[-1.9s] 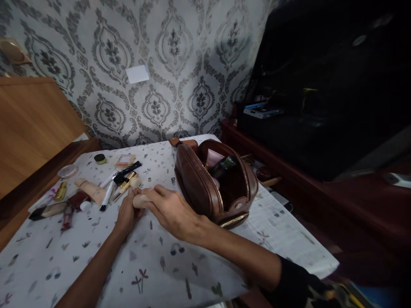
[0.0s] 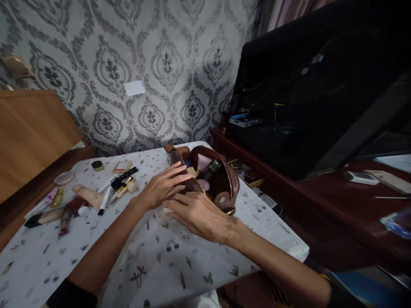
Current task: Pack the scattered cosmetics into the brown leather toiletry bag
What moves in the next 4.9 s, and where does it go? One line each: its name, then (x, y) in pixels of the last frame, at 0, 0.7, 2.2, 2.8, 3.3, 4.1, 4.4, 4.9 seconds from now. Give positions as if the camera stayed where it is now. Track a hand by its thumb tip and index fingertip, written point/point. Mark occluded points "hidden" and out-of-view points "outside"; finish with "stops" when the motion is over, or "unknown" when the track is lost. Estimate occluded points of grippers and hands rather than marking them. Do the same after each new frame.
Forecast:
cream cosmetic tube: (166, 211) (169, 197) (204, 142) (202, 147) (200, 148) hidden hidden hidden
brown leather toiletry bag: (205, 180) (203, 184) (205, 188) stops
left hand: (183, 185)/(192, 177) (163, 176)/(183, 178) (196, 155)/(193, 148) (195, 157)/(193, 153) (201, 160)/(194, 147) (201, 163)/(194, 154) (200, 164)/(194, 156) (195, 163)/(195, 157)
right hand: (169, 214)/(166, 209) (177, 199)/(169, 192) (206, 143)/(206, 135) (208, 147)/(202, 138) (203, 146)/(199, 145) (200, 154)/(197, 150) (201, 156)/(198, 150) (202, 157)/(201, 158)

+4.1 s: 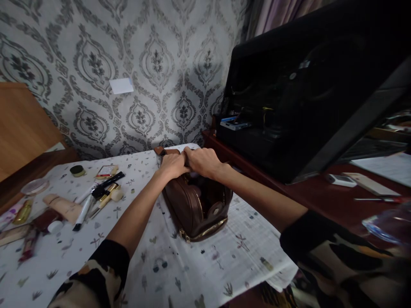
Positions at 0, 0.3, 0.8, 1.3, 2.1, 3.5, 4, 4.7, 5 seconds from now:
brown leather toiletry bag: (197, 199) (197, 199) (197, 199) (196, 198) (193, 192) stops
left hand: (191, 168)/(184, 157) (190, 169)/(184, 159) (185, 168)/(185, 161) (185, 165)/(186, 164) (152, 201)/(158, 196) (151, 215)/(156, 211) (154, 213)/(161, 200) (121, 204)/(119, 189) (121, 206)/(115, 192)
right hand: (190, 158)/(187, 153) (191, 160)/(188, 154) (192, 161)/(191, 162) (194, 165)/(192, 166) (194, 169)/(193, 171) (205, 171)/(196, 166) (173, 225)/(166, 215) (134, 238)/(133, 231) (122, 233)/(122, 222)

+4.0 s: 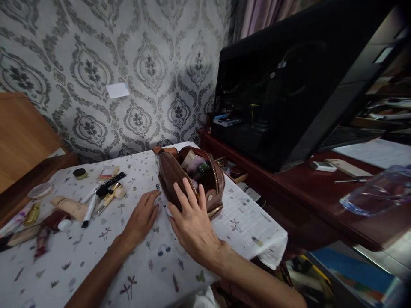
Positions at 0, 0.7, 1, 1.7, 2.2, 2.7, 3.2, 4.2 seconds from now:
dark red bottle with white cap: (57, 219) (57, 219) (57, 219) (57, 219) (57, 219) (57, 219) (57, 219) (67, 212)
small round yellow jar: (120, 192) (120, 192) (120, 192) (123, 191) (129, 194) stops
left hand: (157, 205)/(162, 193) (126, 200)/(122, 187) (125, 202)/(119, 190) (122, 201)/(125, 194) (125, 202)/(124, 189) (102, 201)/(89, 199) (102, 197)/(98, 191) (61, 212)/(58, 205)
right hand: (174, 213)/(167, 204) (139, 229)/(138, 224) (128, 226)/(127, 216) (131, 225)/(124, 223) (133, 225)/(123, 221) (129, 218)/(124, 211) (130, 214)/(126, 207) (133, 214)/(128, 210)

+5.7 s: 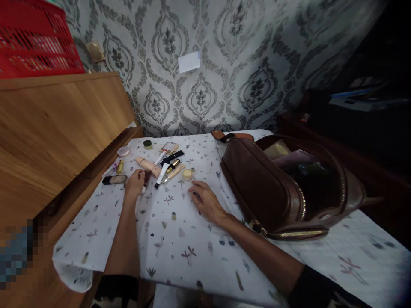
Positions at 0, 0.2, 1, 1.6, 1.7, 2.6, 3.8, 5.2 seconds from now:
dark red bottle with white cap: (146, 180) (148, 183) (150, 189) hidden hidden hidden hidden (151, 196)
square gold and black compact: (169, 148) (169, 148) (169, 148) (169, 148) (169, 148) hidden (201, 157) (202, 162)
left hand: (142, 172)/(144, 172) (149, 174)/(144, 171) (149, 173)/(146, 178) (168, 154)/(163, 151) (171, 152)/(165, 149) unknown

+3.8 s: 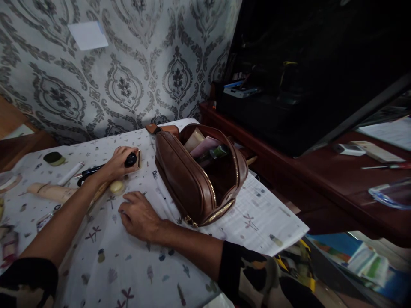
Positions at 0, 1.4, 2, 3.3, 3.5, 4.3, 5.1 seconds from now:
dark red bottle with white cap: hidden (67, 237) (90, 243) (96, 278) (99, 274) (129, 229) (229, 163)
left hand: (138, 168)/(138, 150) (57, 230)/(55, 216) (73, 228)/(72, 242) outside/(94, 265) (89, 306)/(97, 262) (105, 205)/(129, 218) (200, 196)/(202, 173)
right hand: (120, 215)/(118, 214) (122, 212)/(118, 212) (100, 250)/(100, 232) (116, 271)/(114, 255) (119, 265)/(114, 252) (136, 234)/(140, 219) (239, 148)/(230, 139)

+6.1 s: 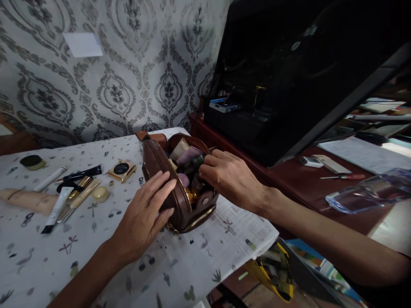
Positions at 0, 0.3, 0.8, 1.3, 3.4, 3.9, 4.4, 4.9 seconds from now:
pink lip gloss tube: outside outside outside outside outside outside outside (9, 236)
left hand: (170, 207)/(177, 179) (170, 208)/(177, 179) (170, 208)/(177, 179) (169, 208)/(176, 180) (108, 207)/(102, 186) (72, 212)/(70, 193) (24, 236)/outside (8, 242)/(12, 227)
right hand: (203, 172)/(205, 178) (203, 170)/(196, 147) (200, 172)/(194, 143) unknown

